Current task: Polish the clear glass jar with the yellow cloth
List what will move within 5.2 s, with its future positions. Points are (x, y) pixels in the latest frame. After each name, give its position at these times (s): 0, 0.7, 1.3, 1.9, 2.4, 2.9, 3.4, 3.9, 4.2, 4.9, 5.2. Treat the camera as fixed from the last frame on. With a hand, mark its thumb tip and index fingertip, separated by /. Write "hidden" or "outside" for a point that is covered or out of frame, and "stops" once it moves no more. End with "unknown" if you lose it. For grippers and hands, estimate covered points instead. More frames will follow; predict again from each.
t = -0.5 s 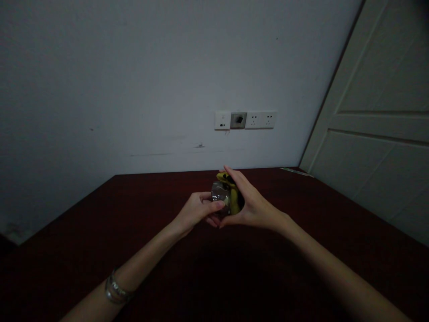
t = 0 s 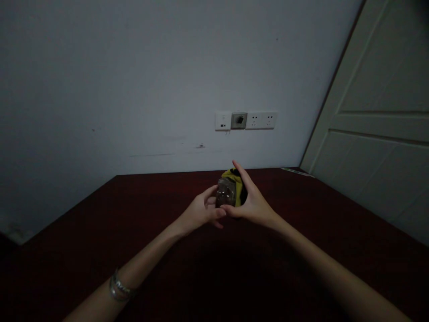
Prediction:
clear glass jar: (226, 193) (219, 200) (222, 198) (214, 193) (219, 202) (220, 204) (220, 197) (220, 196) (217, 194) (216, 198) (219, 200)
yellow cloth with black trim: (238, 186) (234, 193) (231, 193) (223, 199) (228, 192) (230, 192) (233, 188) (233, 189) (228, 198) (229, 194) (232, 194)
left hand: (227, 214)/(224, 186) (233, 220)/(227, 192) (233, 215)/(226, 194) (226, 203)/(220, 192) (231, 220)/(223, 191) (234, 222)/(225, 192) (231, 215)/(225, 190) (229, 207)/(225, 193) (227, 205)/(224, 192) (223, 202)/(225, 200) (225, 201)/(225, 205)
right hand: (222, 208)/(233, 162) (230, 195)/(224, 169) (229, 203)/(221, 184) (225, 209)/(215, 188) (229, 199)/(216, 186) (231, 195)/(219, 185) (234, 191)/(221, 180) (231, 191)/(221, 180) (228, 203)/(218, 191) (215, 226)/(224, 173) (217, 220)/(227, 172)

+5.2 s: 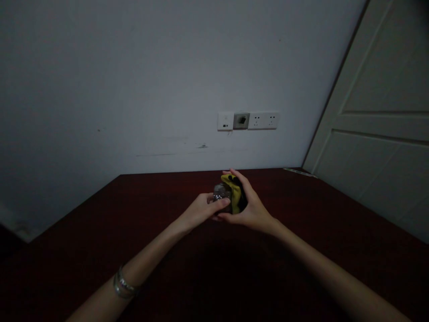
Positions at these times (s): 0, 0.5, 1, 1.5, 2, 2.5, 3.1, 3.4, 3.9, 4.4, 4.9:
clear glass jar: (223, 199) (229, 192) (224, 195) (222, 191) (223, 193) (221, 195) (224, 201) (225, 197) (219, 197) (219, 187) (220, 189)
yellow cloth with black trim: (235, 192) (241, 186) (236, 187) (236, 187) (236, 189) (237, 189) (236, 186) (242, 189) (251, 180) (254, 177) (246, 183)
left hand: (229, 200)/(229, 204) (232, 216)/(223, 179) (231, 214)/(223, 182) (228, 208)/(216, 179) (230, 211)/(218, 182) (228, 212)/(217, 180) (232, 219)/(225, 186) (229, 212)/(227, 189) (204, 186)/(228, 199) (205, 171)/(234, 192) (206, 174)/(230, 190)
right hand: (221, 218)/(231, 171) (228, 196)/(234, 164) (232, 190)/(229, 167) (236, 192)/(227, 178) (235, 183)/(227, 172) (236, 189)/(225, 176) (237, 191)/(223, 180) (241, 175)/(233, 170) (252, 167)/(244, 161) (257, 168)/(248, 156) (245, 177)/(235, 165)

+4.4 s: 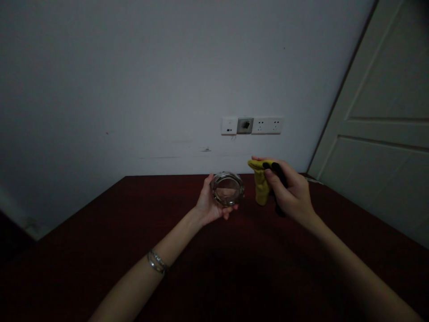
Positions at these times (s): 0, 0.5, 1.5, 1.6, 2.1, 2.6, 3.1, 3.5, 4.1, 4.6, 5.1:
yellow cloth with black trim: (263, 180) (254, 185) (241, 192) (240, 192) (243, 192) (248, 188) (255, 187) (251, 190) (250, 191) (251, 194) (248, 196)
left hand: (214, 173)/(242, 195) (214, 177)/(237, 193) (221, 180)/(238, 195) (221, 181)/(238, 195) (223, 182)/(236, 195) (222, 181)/(238, 195) (219, 179)/(237, 195) (212, 179)/(238, 200) (212, 179)/(242, 202) (211, 178)/(242, 200) (211, 178)/(233, 191)
right hand: (266, 172)/(257, 160) (254, 180)/(244, 168) (243, 199)/(228, 185) (244, 198)/(228, 186) (250, 197)/(235, 184) (251, 194)/(238, 181) (250, 187)/(240, 178) (248, 188)/(239, 177) (248, 190)/(239, 179) (247, 190)/(242, 179) (246, 199)/(237, 183)

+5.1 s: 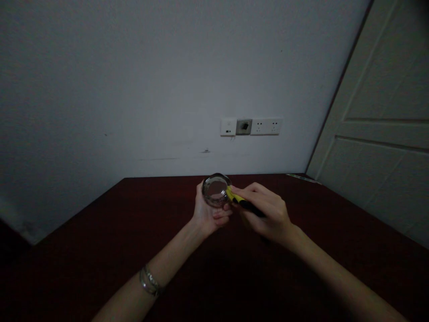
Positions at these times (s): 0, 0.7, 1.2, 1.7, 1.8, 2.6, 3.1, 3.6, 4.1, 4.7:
clear glass jar: (217, 191) (219, 190) (222, 190) (227, 191) (230, 192) (224, 203) (216, 197) (216, 190) (218, 188) (226, 190)
yellow cloth with black trim: (241, 200) (233, 207) (238, 203) (238, 204) (236, 204) (249, 197) (244, 200) (236, 207) (235, 204) (236, 207)
left hand: (206, 182)/(227, 195) (208, 181)/(224, 193) (208, 178)/(230, 188) (217, 182)/(233, 192) (220, 186)/(233, 194) (208, 186)/(241, 215) (211, 186)/(232, 207) (206, 183)/(223, 196) (205, 179)/(229, 192) (214, 177)/(233, 193)
right hand: (240, 204)/(230, 188) (236, 217)/(223, 210) (232, 224)/(218, 218) (231, 224)/(217, 216) (234, 221)/(220, 213) (260, 199)/(238, 191) (255, 200)/(237, 191) (245, 211)/(228, 203) (232, 218)/(220, 212) (229, 225)/(216, 218)

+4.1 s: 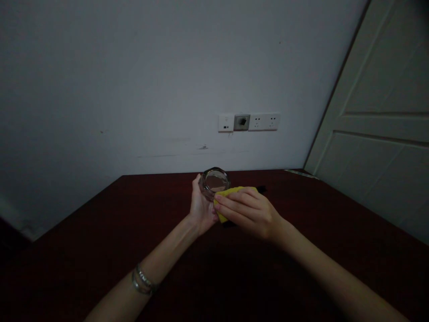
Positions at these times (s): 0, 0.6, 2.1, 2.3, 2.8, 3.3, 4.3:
clear glass jar: (214, 184) (222, 186) (215, 192) (215, 190) (217, 186) (225, 189) (224, 198)
yellow cloth with black trim: (231, 199) (232, 203) (239, 194) (238, 197) (232, 203) (230, 209) (228, 203)
left hand: (201, 175)/(225, 188) (211, 174)/(229, 189) (204, 178)/(225, 198) (206, 179)/(224, 196) (203, 176)/(225, 188) (210, 176)/(231, 189) (212, 186)/(234, 195)
right hand: (227, 214)/(217, 208) (224, 221)/(212, 214) (245, 195)/(231, 185) (243, 197)/(231, 189) (230, 215)/(219, 209) (230, 218)/(217, 211) (231, 209)/(221, 197)

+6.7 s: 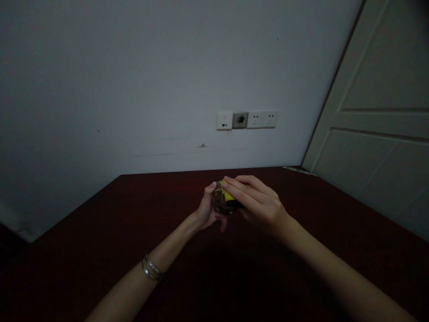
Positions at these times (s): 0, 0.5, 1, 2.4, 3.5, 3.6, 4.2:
clear glass jar: (225, 197) (219, 193) (216, 183) (225, 191) (227, 181) stops
yellow cloth with black trim: (230, 196) (235, 188) (234, 185) (234, 186) (240, 184) stops
left hand: (215, 181)/(230, 201) (208, 176)/(229, 198) (205, 170)/(225, 189) (214, 176)/(230, 196) (213, 172)/(238, 182) stops
right hand: (237, 198)/(222, 187) (241, 190)/(227, 179) (240, 189)/(227, 179) (238, 191)/(226, 181) (233, 203)/(218, 191) (232, 203)/(217, 193) (230, 206)/(215, 196)

